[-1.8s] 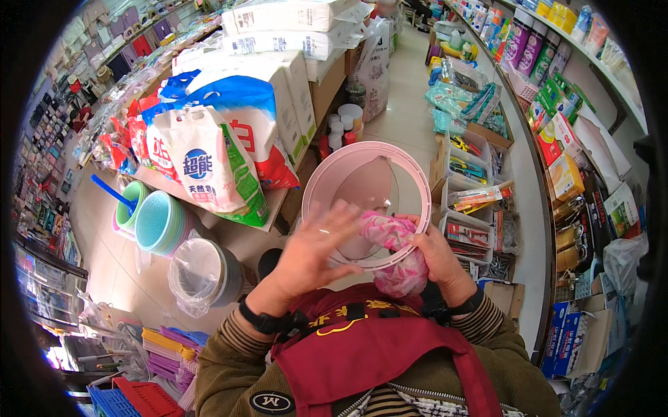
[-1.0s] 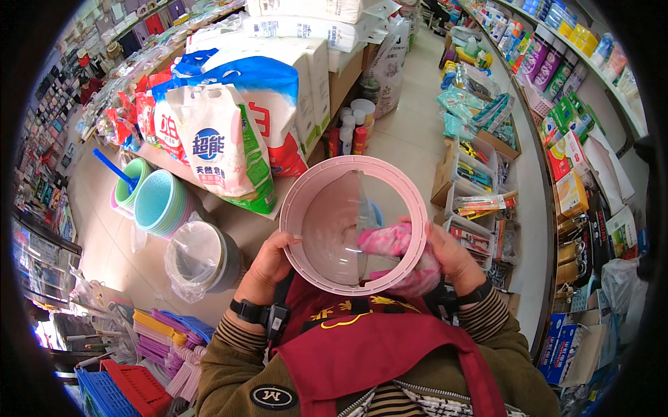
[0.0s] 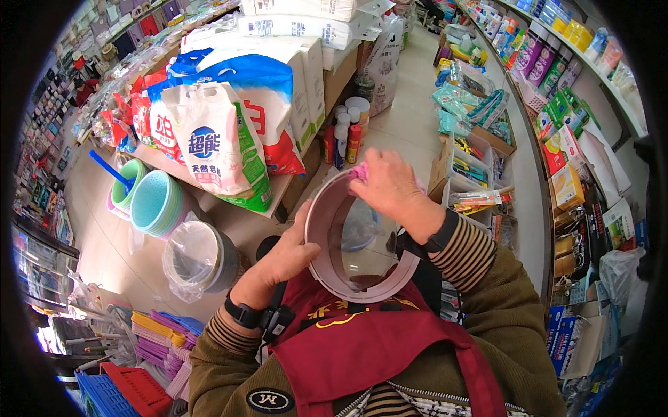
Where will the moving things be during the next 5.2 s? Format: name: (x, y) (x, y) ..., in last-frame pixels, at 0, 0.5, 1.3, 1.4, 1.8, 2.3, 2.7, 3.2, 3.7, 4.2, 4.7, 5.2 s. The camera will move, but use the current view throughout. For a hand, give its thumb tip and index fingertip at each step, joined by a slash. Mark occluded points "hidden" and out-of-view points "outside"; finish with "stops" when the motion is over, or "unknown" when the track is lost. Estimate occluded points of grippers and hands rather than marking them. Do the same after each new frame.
pink round bin lid with clear flap: (363, 236) (361, 247) (357, 250) (359, 251) (353, 227) (356, 226) (346, 206) (332, 169) (342, 187) (325, 151) (306, 162) (325, 174)
pink patterned cloth: (361, 173) (422, 258) (410, 246) (413, 261) (405, 211) (373, 190) (400, 222) (370, 230) (409, 168) (371, 226) (441, 189) (433, 176)
left hand: (315, 251)/(321, 198) (314, 260)/(313, 212) (313, 266)/(308, 215) (316, 266)/(312, 213) (318, 235)/(293, 190) (327, 187)/(332, 171) (304, 183)/(309, 165) (287, 195)/(276, 167) (285, 171)/(289, 162) (262, 180)/(263, 171) (239, 182)/(243, 179) (262, 194)/(266, 184)
right hand: (357, 185)/(370, 168) (409, 243)/(424, 237) (399, 237)/(406, 235) (407, 252)/(411, 257) (411, 213)/(417, 213) (401, 183)/(405, 175) (400, 203)/(397, 202) (373, 205)/(362, 203) (419, 169)/(422, 156) (365, 208)/(352, 206) (465, 162)/(443, 165) (428, 175)/(434, 143)

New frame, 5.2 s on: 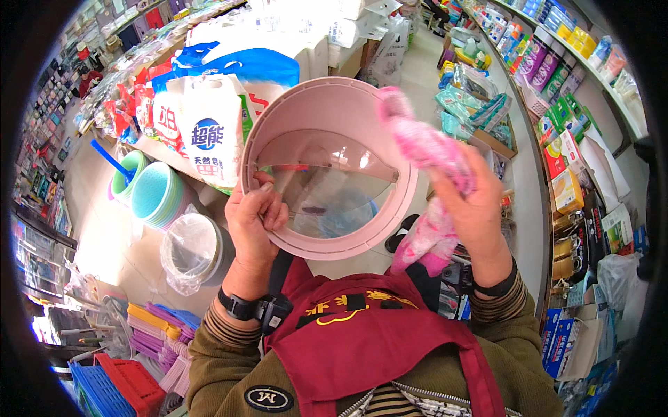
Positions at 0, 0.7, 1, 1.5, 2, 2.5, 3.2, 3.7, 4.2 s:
pink round bin lid with clear flap: (329, 168) (361, 193) (368, 203) (373, 205) (370, 229) (368, 229) (382, 238) (347, 210) (352, 226)
pink patterned cloth: (436, 172) (392, 227) (369, 248) (366, 270) (371, 267) (369, 268) (399, 280) (478, 225) (444, 253)
left hand: (265, 185)/(270, 175) (306, 208)/(311, 197) (306, 215)/(311, 202) (303, 221)/(308, 206) (314, 228)/(321, 219) (313, 230)/(317, 221) (331, 239)/(337, 229) (281, 212)/(289, 201) (268, 179)/(283, 217)
right hand: (431, 171)/(438, 140) (386, 207)/(383, 197) (365, 231)/(372, 223) (339, 235)/(335, 227) (358, 210)/(343, 196) (353, 210)/(335, 191) (392, 255)/(400, 249) (476, 191)/(479, 184) (422, 214)/(422, 207)

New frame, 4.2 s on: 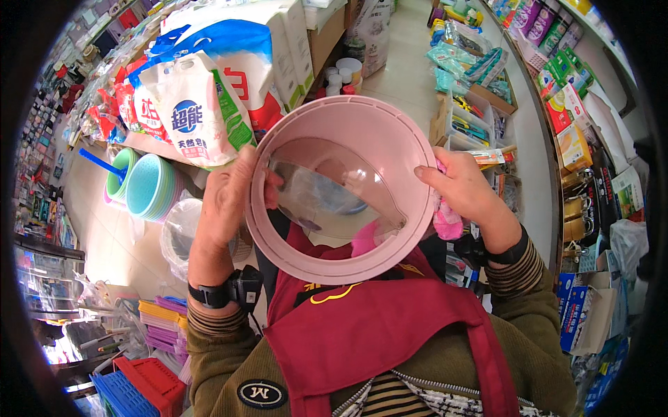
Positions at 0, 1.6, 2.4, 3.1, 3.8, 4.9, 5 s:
pink round bin lid with clear flap: (341, 190) (350, 131) (379, 188) (384, 200) (384, 204) (335, 184) (329, 168)
pink patterned cloth: (447, 214) (393, 230) (415, 187) (356, 157) (355, 174) (419, 235) (414, 233)
left hand: (242, 149)/(266, 188) (302, 171)/(277, 134) (316, 200)/(319, 159) (326, 216)/(321, 166) (320, 222)/(320, 166) (289, 211)/(295, 170) (270, 191)/(287, 173)
right hand: (419, 171)/(418, 164) (397, 177)/(382, 183) (405, 184)/(391, 157) (341, 144)/(349, 136) (348, 180)/(341, 159) (390, 190)/(384, 189) (390, 189)/(389, 192)

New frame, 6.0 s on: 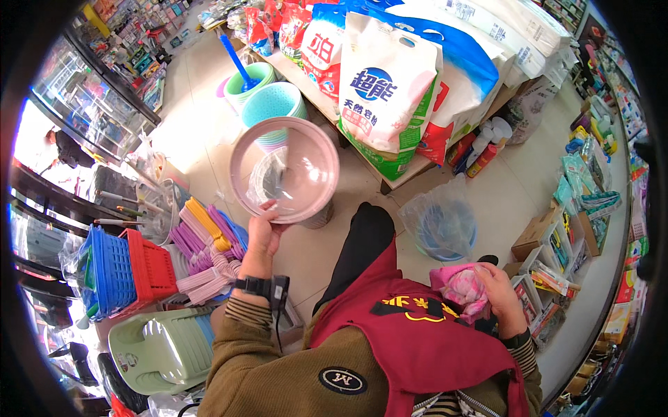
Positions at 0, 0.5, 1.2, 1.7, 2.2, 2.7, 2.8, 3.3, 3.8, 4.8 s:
pink patterned cloth: (463, 289) (467, 298) (464, 296) (466, 296) (463, 295) (461, 293) (463, 294) (480, 286) (484, 293) (486, 285)
clear plastic bag: (438, 217) (438, 217) (438, 217) (438, 217) (438, 217) (438, 217) (438, 217) (473, 205) (456, 249) (480, 239)
left hand: (277, 213)/(275, 199) (277, 196)/(278, 194) (265, 193)/(268, 198) (268, 187)/(268, 190) (308, 194)/(309, 188) (425, 215)/(417, 192) (428, 209)/(418, 187) (439, 177)/(453, 183) (422, 223)/(420, 230) (419, 203)/(417, 194)
right hand: (478, 268)/(471, 267) (480, 279)/(473, 280) (477, 280)/(470, 280) (475, 279)/(471, 280) (473, 279)/(468, 280) (464, 289)/(462, 280) (464, 301)/(464, 287) (498, 266)/(495, 262) (489, 269)/(490, 258) (524, 258)/(516, 253)

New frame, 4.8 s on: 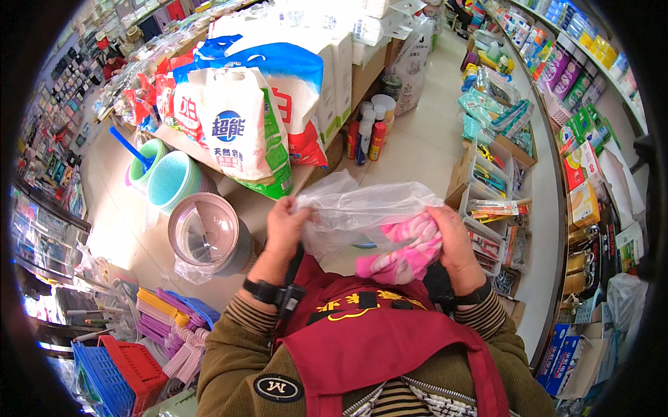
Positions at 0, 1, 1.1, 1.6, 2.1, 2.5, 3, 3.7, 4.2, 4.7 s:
pink patterned cloth: (405, 250) (438, 228) (434, 225) (450, 212) (449, 222) (430, 219) (430, 210) (433, 218) (329, 177) (366, 163)
clear plastic bag: (363, 215) (356, 215) (354, 213) (387, 195) (425, 197) (405, 203) (396, 196) (351, 184) (345, 151) (333, 204)
left hand: (309, 209)/(305, 202) (268, 207)/(270, 192) (260, 207)/(263, 191) (279, 222)/(273, 210) (278, 218)/(271, 220) (232, 255)/(226, 260) (270, 225)/(281, 245) (279, 194)/(281, 181) (304, 167)/(333, 157) (308, 179)/(334, 173)
right hand: (430, 207)/(421, 208) (458, 190)/(453, 192) (455, 187)/(449, 189) (491, 179)/(481, 175) (486, 184)/(475, 180) (468, 177)/(457, 174) (472, 164)/(455, 157) (443, 184)/(441, 179) (333, 200)/(322, 162) (364, 171)/(364, 155)

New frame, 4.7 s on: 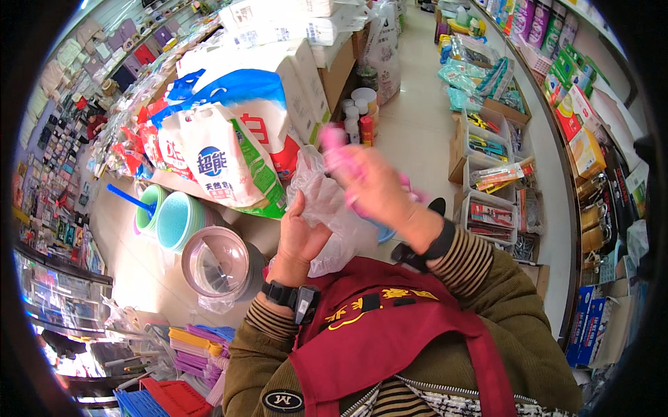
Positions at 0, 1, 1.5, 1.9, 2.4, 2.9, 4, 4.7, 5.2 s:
pink patterned cloth: (347, 167) (380, 207) (362, 212) (356, 196) (333, 212) (352, 235) (368, 217) (347, 136) (378, 176)
clear plastic bag: (326, 214) (325, 187) (320, 201) (314, 199) (302, 220) (290, 215) (291, 207) (324, 233) (323, 236)
left hand: (296, 196)/(320, 184) (290, 197)/(312, 177) (310, 207)/(329, 196) (312, 214)/(318, 197) (262, 195)/(287, 180) (246, 188)/(274, 167) (244, 182)/(268, 155) (309, 236)/(311, 173) (306, 245)/(309, 178)
right hand: (346, 176)/(343, 160) (361, 185)/(366, 168) (354, 190)/(356, 163) (353, 196)/(353, 165) (347, 237)/(330, 215) (344, 224)/(342, 201) (367, 202)/(360, 182) (350, 147)/(354, 126) (369, 142)/(374, 130)

